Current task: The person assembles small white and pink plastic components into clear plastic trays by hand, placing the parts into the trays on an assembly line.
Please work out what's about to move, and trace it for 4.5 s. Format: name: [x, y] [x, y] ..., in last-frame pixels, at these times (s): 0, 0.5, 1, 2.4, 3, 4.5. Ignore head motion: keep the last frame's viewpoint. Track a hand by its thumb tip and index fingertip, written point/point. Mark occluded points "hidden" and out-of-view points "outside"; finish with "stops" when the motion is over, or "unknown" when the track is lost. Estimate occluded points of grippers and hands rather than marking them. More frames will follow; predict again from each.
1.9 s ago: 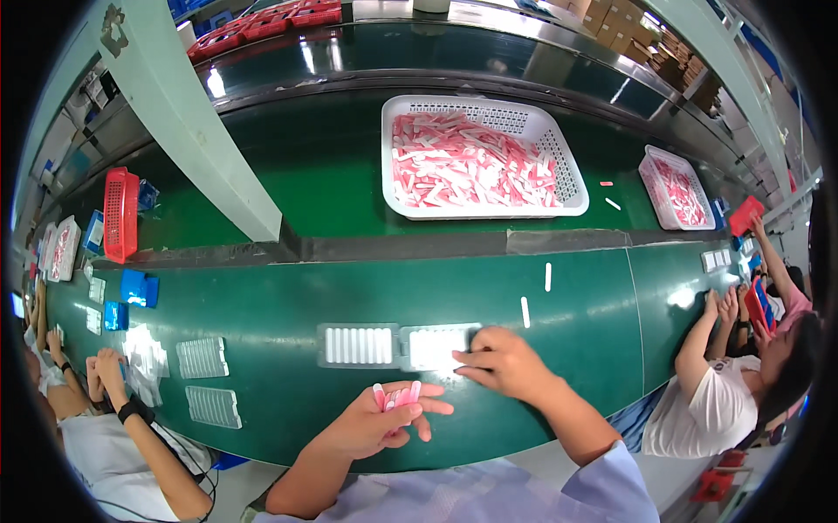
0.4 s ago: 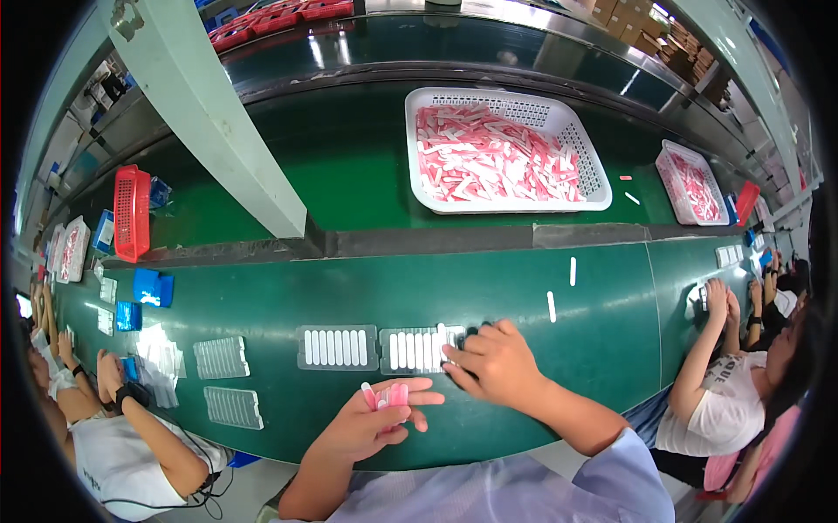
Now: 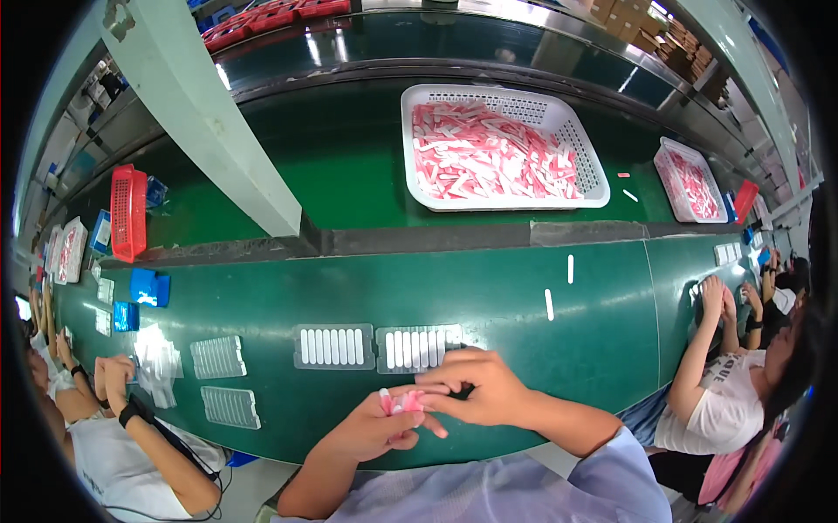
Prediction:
bunch of pink and white plastic strips: [401, 401] [373, 402] [219, 377] [364, 388] [390, 407] [382, 404]
clear plastic tray: [419, 349] [419, 349] [393, 348] [265, 332] stops
clear plastic tray: [217, 357] [217, 357] [217, 357] [459, 381] [468, 375] [468, 375]
clear plastic tray: [230, 407] [230, 407] [230, 407] [379, 375] stops
left hand: [423, 414]/[443, 391] [397, 413]/[410, 404] [231, 367]/[229, 355] [370, 376]/[365, 363] [409, 409]/[428, 391] [411, 409]/[425, 395]
right hand: [435, 388]/[427, 370] [463, 380]/[462, 366] [424, 373]/[412, 335] [433, 405]/[418, 378] [439, 399]/[429, 371] [483, 370]/[478, 365]

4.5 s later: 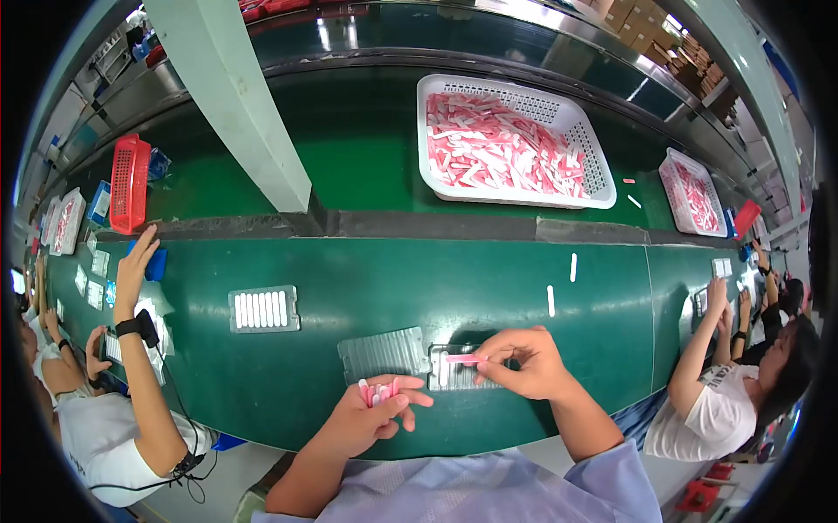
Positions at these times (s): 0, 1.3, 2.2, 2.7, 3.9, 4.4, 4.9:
bunch of pink and white plastic strips: [378, 391] [401, 403] [395, 399] [404, 403] [409, 408] [416, 410] [448, 415]
pink and white plastic strip: [462, 358] [444, 365] stops
pink and white plastic strip: hidden hidden hidden hidden hidden [447, 397] [504, 350]
left hand: [408, 398]/[422, 384] [425, 412]/[445, 400] [418, 403]/[434, 394] [431, 413]/[444, 398] [430, 422]/[449, 400] [442, 415]/[455, 407] [449, 415]/[460, 380]
right hand: [484, 361]/[479, 355] [435, 402]/[427, 388] [471, 393]/[472, 377] [496, 364]/[498, 362] [482, 368]/[474, 331] [452, 407]/[450, 389] [511, 345]/[509, 344]

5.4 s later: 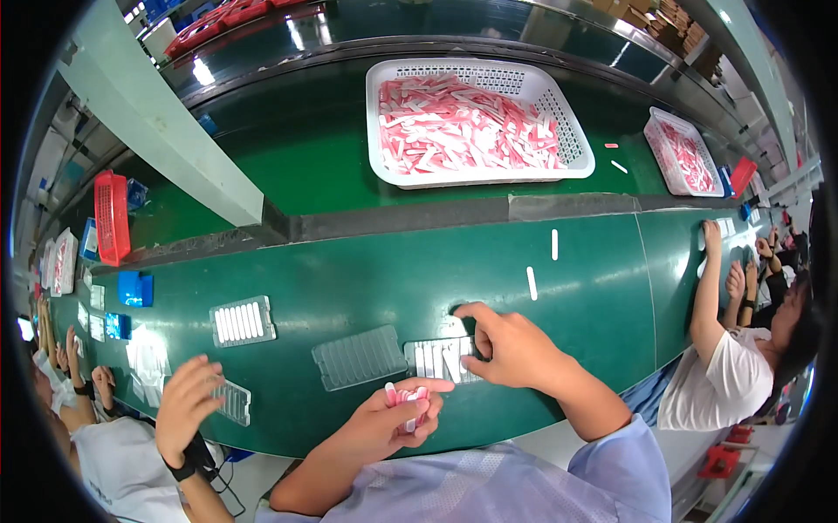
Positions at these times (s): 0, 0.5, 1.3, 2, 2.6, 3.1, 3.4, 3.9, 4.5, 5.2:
bunch of pink and white plastic strips: [407, 399] [408, 404] [405, 406] [333, 383] [433, 404] [398, 393] [392, 398] [397, 401] [421, 407] [403, 403]
pink and white plastic strip: hidden hidden [502, 341] [480, 354] hidden hidden hidden hidden hidden hidden
pink and white plastic strip: hidden hidden hidden hidden hidden hidden hidden hidden [444, 402] [491, 355]
left hand: [425, 395]/[449, 382] [428, 400]/[445, 385] [431, 406]/[434, 403] [357, 375]/[343, 344] [441, 389]/[439, 365] [434, 388]/[439, 372] [412, 404]/[434, 383] [418, 411]/[438, 393] [443, 410]/[462, 405] [427, 406]/[441, 403]
right hand: [472, 362]/[462, 314] [444, 405]/[444, 389] [507, 352]/[511, 343] [491, 368]/[493, 362] [476, 391]/[473, 366] [475, 400]/[467, 371] [473, 394]/[466, 358] [472, 391]/[471, 359] [460, 398]/[448, 396] [513, 361]/[513, 355]

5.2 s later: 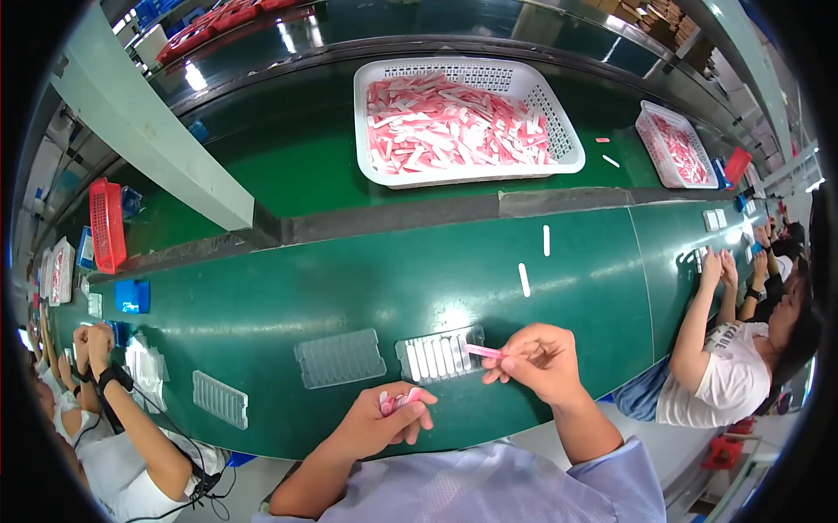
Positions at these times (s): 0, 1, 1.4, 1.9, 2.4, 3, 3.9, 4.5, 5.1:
bunch of pink and white plastic strips: [398, 401] [348, 400] [425, 399] [232, 381] [233, 398] [231, 391] [342, 379] [346, 415] [323, 417]
clear plastic tray: [440, 356] [440, 356] [441, 354] [423, 288] [238, 319] stops
clear plastic tray: [340, 358] [340, 358] [340, 358] [340, 358] [338, 361] [405, 358] [453, 347] [444, 347] [444, 347]
clear plastic tray: hidden hidden [198, 335] [198, 335] [198, 335] [234, 365] [361, 365] [352, 367] [352, 367]
left hand: [422, 404]/[436, 401] [376, 401]/[382, 397] [426, 402]/[429, 373] [250, 367]/[234, 349] [243, 382]/[236, 368] [248, 384]/[232, 375] [364, 385]/[387, 378] [364, 420]/[388, 411] [338, 424]/[362, 405]
right hand: [507, 357]/[506, 351] [479, 348]/[466, 309] [478, 375]/[464, 325] [454, 316]/[458, 266] [338, 384]/[311, 340] [429, 383]/[413, 362] [462, 378]/[448, 347] [367, 404]/[354, 397] [364, 373]/[360, 369]

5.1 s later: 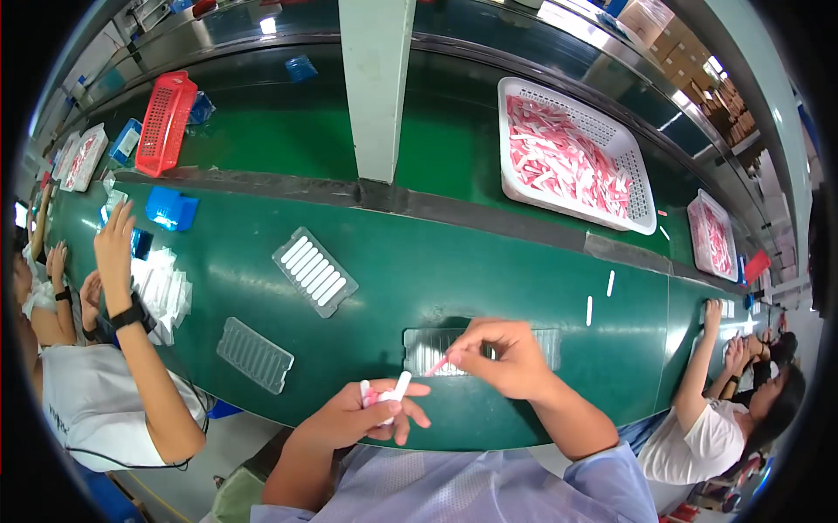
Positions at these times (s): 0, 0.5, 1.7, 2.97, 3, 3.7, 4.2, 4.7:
bunch of pink and white plastic strips: [382, 396] [376, 394] [401, 408] [384, 392] stops
pink and white plastic strip: [437, 365] [418, 350] stops
pink and white plastic strip: hidden hidden hidden [420, 386] [419, 385] [419, 387] [429, 352] [427, 353]
left hand: [403, 406]/[424, 391] [389, 415]/[415, 386] [418, 430]/[425, 361] [415, 390]/[425, 398] [413, 389]/[423, 396] [409, 393]/[423, 397] [394, 382]/[410, 384] [400, 386]/[410, 387]
right hand: [453, 359]/[451, 355] [425, 348]/[417, 326] [437, 415]/[428, 408] [432, 390]/[423, 377] [431, 387]/[422, 373] [426, 379]/[423, 373] [437, 382]/[438, 357] [461, 343]/[458, 349]

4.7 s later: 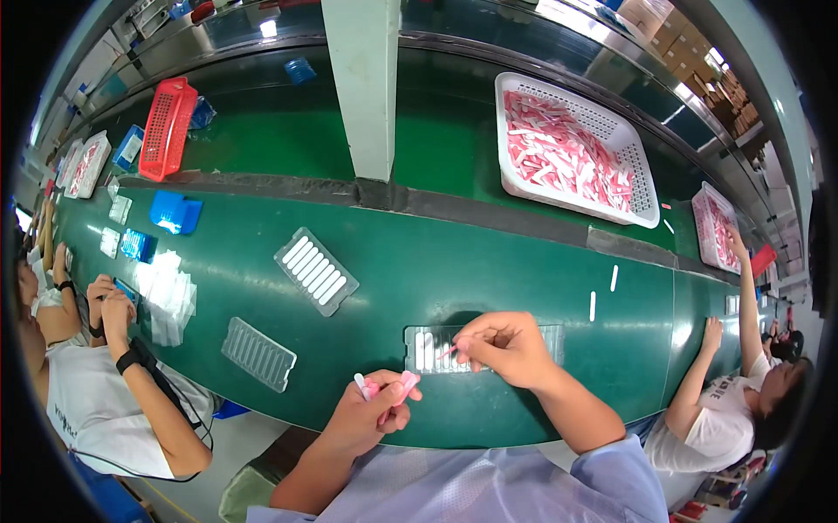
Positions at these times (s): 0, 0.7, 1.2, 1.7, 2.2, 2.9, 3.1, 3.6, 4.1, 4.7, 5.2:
bunch of pink and white plastic strips: [386, 387] [395, 390] [392, 388] [402, 382] [405, 384] [410, 386] [413, 393] stops
pink and white plastic strip: [453, 349] [436, 350] stops
pink and white plastic strip: hidden [421, 379] [447, 349] stops
left hand: [402, 385]/[412, 385] [412, 385]/[422, 388] [404, 384]/[413, 389] [415, 380]/[426, 382] [416, 380]/[428, 381] [422, 379]/[434, 380] [428, 387]/[441, 390] [424, 387]/[438, 386] [426, 386]/[436, 391] [435, 390]/[445, 392] [432, 382]/[445, 382]
right hand: [462, 340]/[459, 347] [431, 382]/[428, 375] [458, 376]/[454, 364] [454, 378]/[450, 360] [454, 387]/[444, 367] [452, 344]/[449, 314] [448, 388]/[445, 376] [470, 349]/[464, 325] [483, 345]/[485, 344] [462, 394]/[454, 376] [477, 346]/[472, 335]

